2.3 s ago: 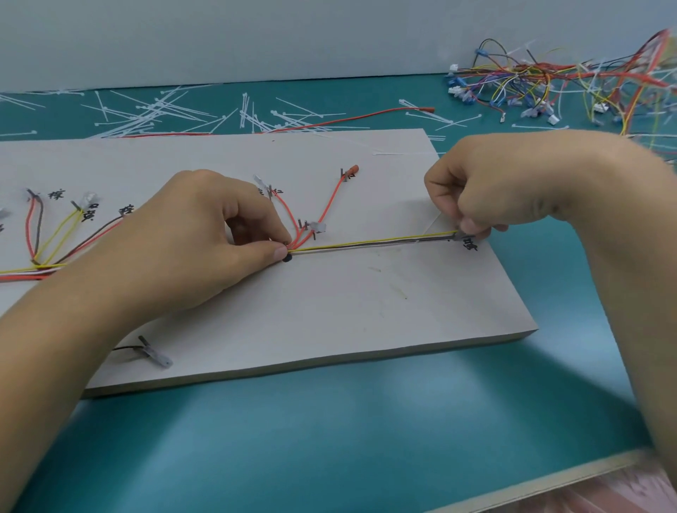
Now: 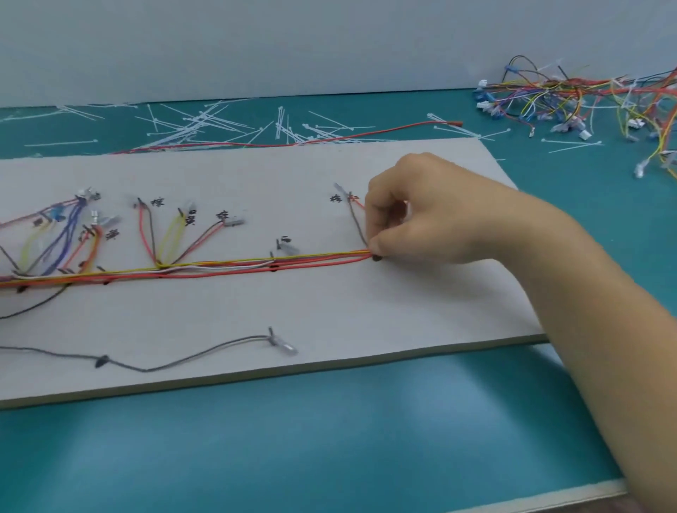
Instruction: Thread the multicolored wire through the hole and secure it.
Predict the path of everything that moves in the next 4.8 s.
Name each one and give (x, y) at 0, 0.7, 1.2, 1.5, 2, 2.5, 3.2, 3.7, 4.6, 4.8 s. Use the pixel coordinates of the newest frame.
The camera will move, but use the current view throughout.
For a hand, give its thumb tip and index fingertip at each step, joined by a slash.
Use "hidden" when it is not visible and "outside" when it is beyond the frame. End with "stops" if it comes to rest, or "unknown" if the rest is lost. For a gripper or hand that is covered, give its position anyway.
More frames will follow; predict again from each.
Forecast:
long yellow wire: hidden hidden (156, 432) (219, 417) (263, 395) (399, 357) (376, 273) (385, 302) (361, 326) (361, 318)

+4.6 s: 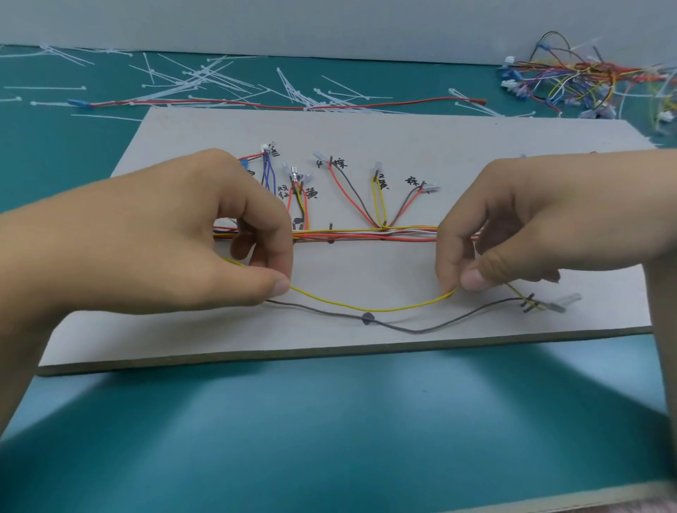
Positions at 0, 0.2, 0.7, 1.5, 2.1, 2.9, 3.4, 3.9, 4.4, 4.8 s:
long yellow wire: (360, 309) (360, 301) (354, 317) (349, 326) (394, 325) (399, 308) (388, 307) (365, 310) (325, 328) (327, 313)
left hand: (291, 284)/(288, 283) (290, 282)/(288, 283) (294, 287)/(292, 288) (296, 289)/(297, 283) (388, 338)/(379, 341) (384, 319)/(378, 324) (374, 317)/(371, 322) (362, 314)/(353, 314) (299, 329)/(312, 316) (311, 303)/(308, 293)
right hand: (457, 277)/(448, 284) (457, 269)/(446, 278) (449, 272)/(440, 283) (445, 269)/(447, 284) (450, 283)/(435, 257) (524, 296)/(501, 273) (539, 309)/(514, 281) (436, 280)/(418, 260) (369, 312)/(354, 321) (351, 307)/(352, 315)

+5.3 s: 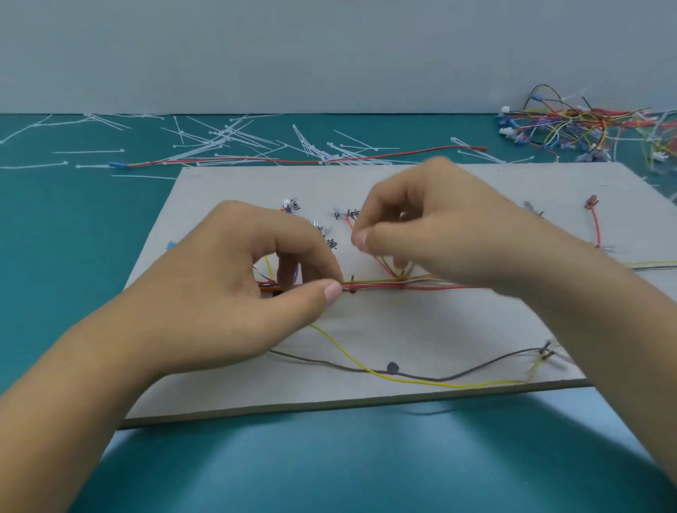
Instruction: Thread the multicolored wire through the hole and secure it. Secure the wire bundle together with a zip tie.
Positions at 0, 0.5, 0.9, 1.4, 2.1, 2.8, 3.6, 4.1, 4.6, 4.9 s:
long yellow wire: (370, 370) (370, 370) (370, 370) (370, 370) (370, 370) (370, 346) (367, 339) (355, 327) hidden hidden
white zip tie: hidden hidden hidden (283, 132) (303, 213) (351, 194) (315, 210) (241, 212) (273, 257) (290, 262)
left hand: (331, 293)/(336, 299) (274, 229)/(273, 244) (262, 223)/(261, 235) (251, 206)/(259, 208) (284, 238)/(286, 253) (251, 289)/(260, 280) (279, 295)/(266, 262) (280, 296)/(265, 248) (279, 299)/(260, 248) (282, 297)/(293, 234)
right hand: (360, 239)/(361, 250) (314, 143)/(305, 139) (311, 145)/(306, 146) (321, 123)/(319, 136) (333, 207)/(323, 203) (377, 173)/(371, 173) (332, 201)/(328, 197) (299, 213)/(298, 219) (322, 240)/(318, 248) (316, 244)/(316, 253)

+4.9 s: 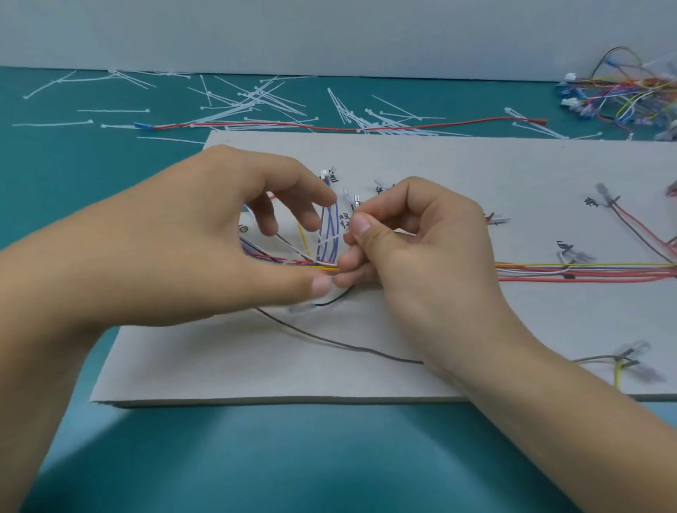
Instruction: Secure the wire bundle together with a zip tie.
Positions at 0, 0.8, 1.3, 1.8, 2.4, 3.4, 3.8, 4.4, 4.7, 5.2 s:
long yellow wire: hidden hidden (397, 295) hidden hidden (388, 279) (402, 290) (379, 278) (377, 278) (354, 271)
white zip tie: (330, 239) (313, 229) (321, 235) (324, 236) (336, 245) (344, 235) (344, 222) (332, 211) (331, 214) (318, 222)
left hand: (328, 280)/(337, 208) (326, 228)/(334, 222) (328, 236)/(334, 228) (334, 239)/(342, 240) (310, 254)/(313, 240) (313, 264)/(312, 255) (320, 267)/(320, 239) (315, 263)/(325, 244) (316, 266)/(318, 229) (314, 263)/(298, 244)
right hand: (360, 221)/(360, 231) (354, 214)/(350, 209) (354, 208)/(355, 207) (351, 209)/(353, 212) (358, 213)/(359, 218) (375, 210)/(369, 208) (389, 172)/(389, 174) (359, 168)/(362, 171) (352, 173)/(356, 175) (333, 193)/(337, 190)

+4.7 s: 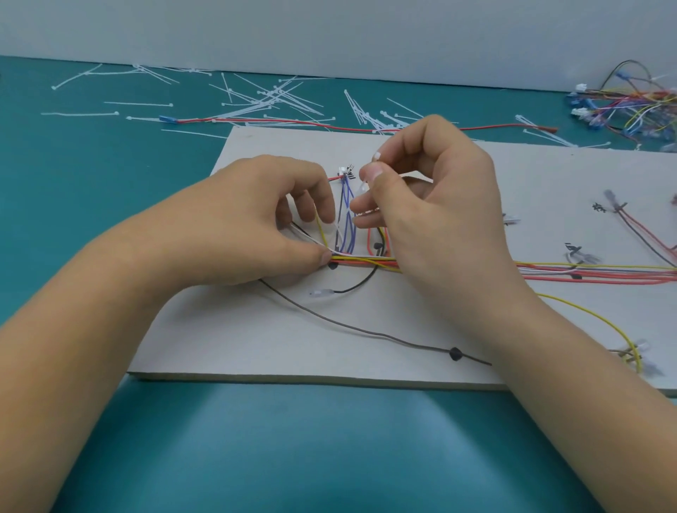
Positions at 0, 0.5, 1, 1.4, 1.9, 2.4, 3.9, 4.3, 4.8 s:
long yellow wire: (394, 269) (372, 262) (383, 265) (367, 263) (369, 263) (395, 268) (372, 264) (363, 262) (351, 260)
white zip tie: (352, 206) (341, 214) (347, 208) (336, 221) (339, 222) (348, 207) (339, 231) (338, 237) (329, 221)
left hand: (337, 255)/(339, 221) (335, 252)/(319, 235) (335, 253)/(325, 243) (335, 252)/(321, 245) (339, 251)/(325, 240) (342, 255)/(332, 243) (331, 256)/(334, 243) (330, 256)/(334, 241) (326, 255)/(324, 229)
right hand: (374, 168)/(379, 170) (355, 187)/(360, 183) (370, 176)/(367, 170) (351, 189)/(351, 185) (357, 192)/(354, 187) (369, 176)/(373, 176) (357, 202)/(348, 197) (351, 219)/(338, 209) (344, 217)/(325, 193)

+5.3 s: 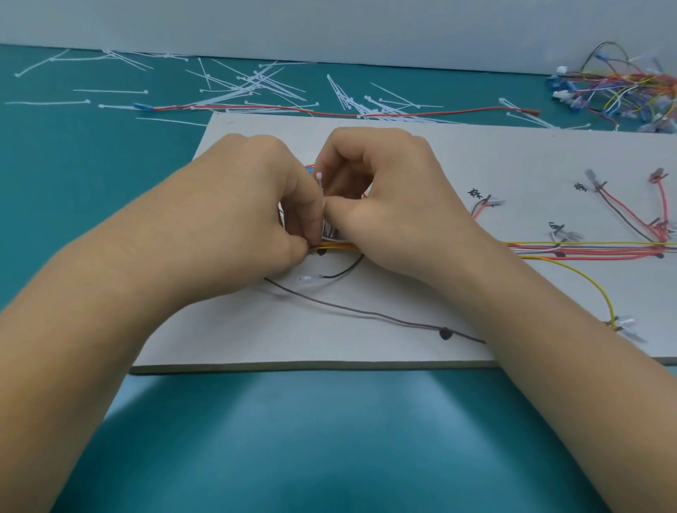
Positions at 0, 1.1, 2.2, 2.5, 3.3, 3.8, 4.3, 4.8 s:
white zip tie: (323, 217) (322, 225) (318, 236) (319, 233) (322, 226) (322, 225) (316, 223) (315, 221)
left hand: (306, 239)/(317, 248) (338, 276)/(324, 267) (308, 207)/(325, 202) (318, 217)/(320, 204) (296, 216)/(312, 211) (307, 220)/(310, 216) (306, 227)/(303, 223) (311, 224)/(301, 216)
right hand: (340, 203)/(321, 190) (344, 209)/(319, 192) (328, 210)/(325, 211) (328, 207)/(327, 217) (327, 208)/(330, 211) (329, 211)/(327, 212) (320, 205)/(312, 205) (324, 213)/(326, 210)

